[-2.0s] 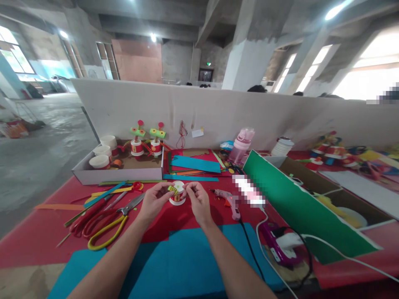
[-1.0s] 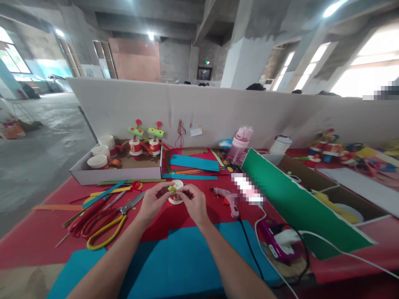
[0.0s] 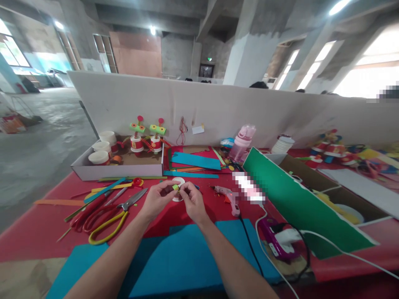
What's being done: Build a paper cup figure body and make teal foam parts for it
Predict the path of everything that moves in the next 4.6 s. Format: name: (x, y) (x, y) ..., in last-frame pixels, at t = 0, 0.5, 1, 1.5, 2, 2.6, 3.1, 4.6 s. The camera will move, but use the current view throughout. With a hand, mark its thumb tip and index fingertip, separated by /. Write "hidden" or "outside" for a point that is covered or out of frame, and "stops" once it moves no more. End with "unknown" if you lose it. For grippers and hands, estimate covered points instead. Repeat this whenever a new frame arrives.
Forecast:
yellow coiled foam strip: (175, 188) (168, 183) (164, 182) (167, 185) (132, 170) (140, 173) (146, 176) (173, 194)
left hand: (178, 190)/(180, 184) (170, 186)/(171, 177) (165, 183)/(167, 175) (167, 187)/(170, 178) (133, 172)/(133, 162) (139, 175)/(141, 165) (145, 177)/(148, 168) (172, 197)/(174, 184)
right hand: (181, 188)/(182, 193) (194, 181)/(196, 181) (192, 181)/(188, 182) (174, 194)/(175, 197) (172, 198)/(173, 201) (179, 194)/(174, 195) (181, 192)/(179, 193) (173, 204)/(175, 182)

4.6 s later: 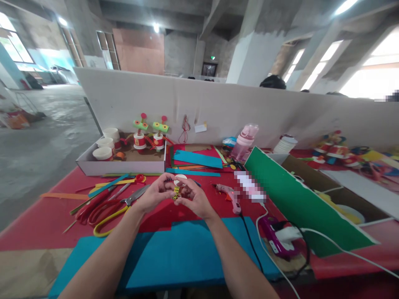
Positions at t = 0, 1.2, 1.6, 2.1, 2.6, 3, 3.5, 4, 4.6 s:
yellow coiled foam strip: (176, 190) (191, 181) (184, 185) (179, 190) (169, 177) stops
narrow teal foam strip: (193, 173) (193, 173) (193, 173) (193, 173) (193, 173) (193, 173) (193, 173) (181, 168) (180, 167)
left hand: (176, 192)/(177, 180) (170, 189)/(173, 189) (177, 193)/(179, 190) (181, 196)/(184, 186) (169, 179)/(167, 176) (168, 178)/(166, 175) (169, 180)/(169, 177) stops
right hand: (176, 199)/(178, 179) (194, 180)/(193, 178) (187, 183)/(190, 183) (181, 188)/(186, 187) (194, 171)/(192, 171) (197, 180)/(190, 169) (193, 164)/(191, 164) (194, 171)/(193, 170) (194, 167)/(194, 167)

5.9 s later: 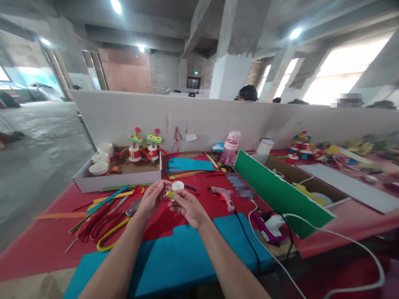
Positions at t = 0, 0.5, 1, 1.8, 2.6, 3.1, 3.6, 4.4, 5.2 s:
yellow coiled foam strip: (170, 195) (180, 192) (164, 184) (162, 184) (167, 185) stops
pink hot glue gun: (224, 195) (224, 195) (224, 195) (223, 193) (196, 189) (194, 191) (193, 190) (193, 190) (197, 189)
right hand: (176, 194)/(174, 193) (183, 191)/(181, 193) (175, 221)/(171, 223) (227, 199)/(229, 196) (194, 197)/(192, 199) (191, 198)/(190, 203) (191, 198)/(190, 199) (191, 198)/(190, 199) (191, 198)/(191, 203)

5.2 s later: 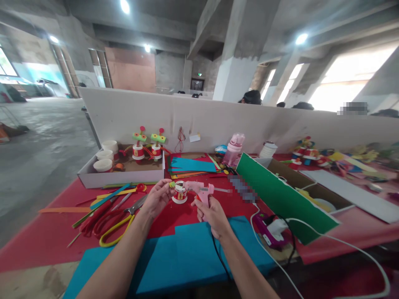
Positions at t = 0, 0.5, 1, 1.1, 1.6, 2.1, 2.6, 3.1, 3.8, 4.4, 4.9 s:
yellow coiled foam strip: (171, 184) (167, 181) (168, 181) (167, 181) (176, 178) (181, 180) (181, 181) (182, 181) stops
pink hot glue gun: (201, 189) (221, 185) (221, 190) stops
left hand: (169, 184)/(170, 181) (166, 181)/(166, 178) (166, 181)/(165, 178) (166, 181)/(165, 178) (179, 181)/(178, 176) (185, 180)/(185, 178) (185, 181)/(183, 179) (185, 181)/(183, 180) (186, 182)/(184, 182) (184, 183)/(183, 183) (178, 187)/(185, 185)
right hand: (195, 197)/(194, 202) (217, 188)/(216, 195) (216, 186)/(223, 188) (205, 184)/(212, 181) (176, 192)/(183, 179) (176, 190)/(184, 182) stops

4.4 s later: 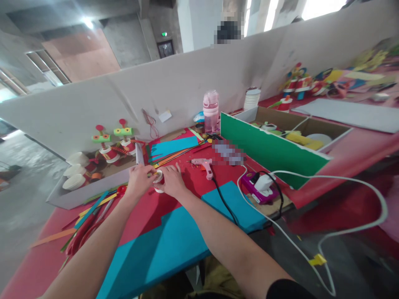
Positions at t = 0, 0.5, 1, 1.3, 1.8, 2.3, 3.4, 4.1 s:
left hand: (156, 174)/(157, 173) (151, 180)/(158, 175) (149, 181)/(159, 175) (150, 181)/(159, 175) (145, 181)/(156, 172) (131, 191)/(139, 179) (105, 201)/(114, 196) (144, 195)/(138, 192)
right hand: (153, 182)/(158, 173) (153, 183)/(158, 173) (154, 182)/(158, 173) (154, 183)/(158, 173) (153, 183)/(158, 173) (152, 182)/(157, 166) (160, 174)/(159, 180) (152, 181)/(156, 189)

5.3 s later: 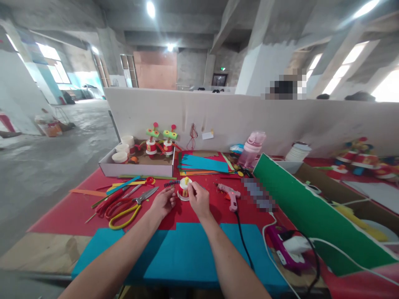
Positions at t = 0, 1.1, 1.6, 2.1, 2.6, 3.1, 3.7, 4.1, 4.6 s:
teal foam sheet: (204, 164) (204, 164) (204, 164) (204, 164) (206, 163) (209, 164) (199, 153) (190, 137) (180, 205)
left hand: (175, 190)/(173, 188) (173, 194)/(172, 194) (166, 204)/(166, 209) (164, 201)/(167, 204) (190, 159)/(193, 160) (193, 162)/(196, 159) (189, 141)/(189, 142) (180, 129)/(178, 132) (149, 215)/(155, 216)
right hand: (189, 185)/(188, 192) (187, 186)/(184, 191) (182, 189)/(179, 192) (198, 183)/(194, 184) (197, 184)/(194, 179) stops

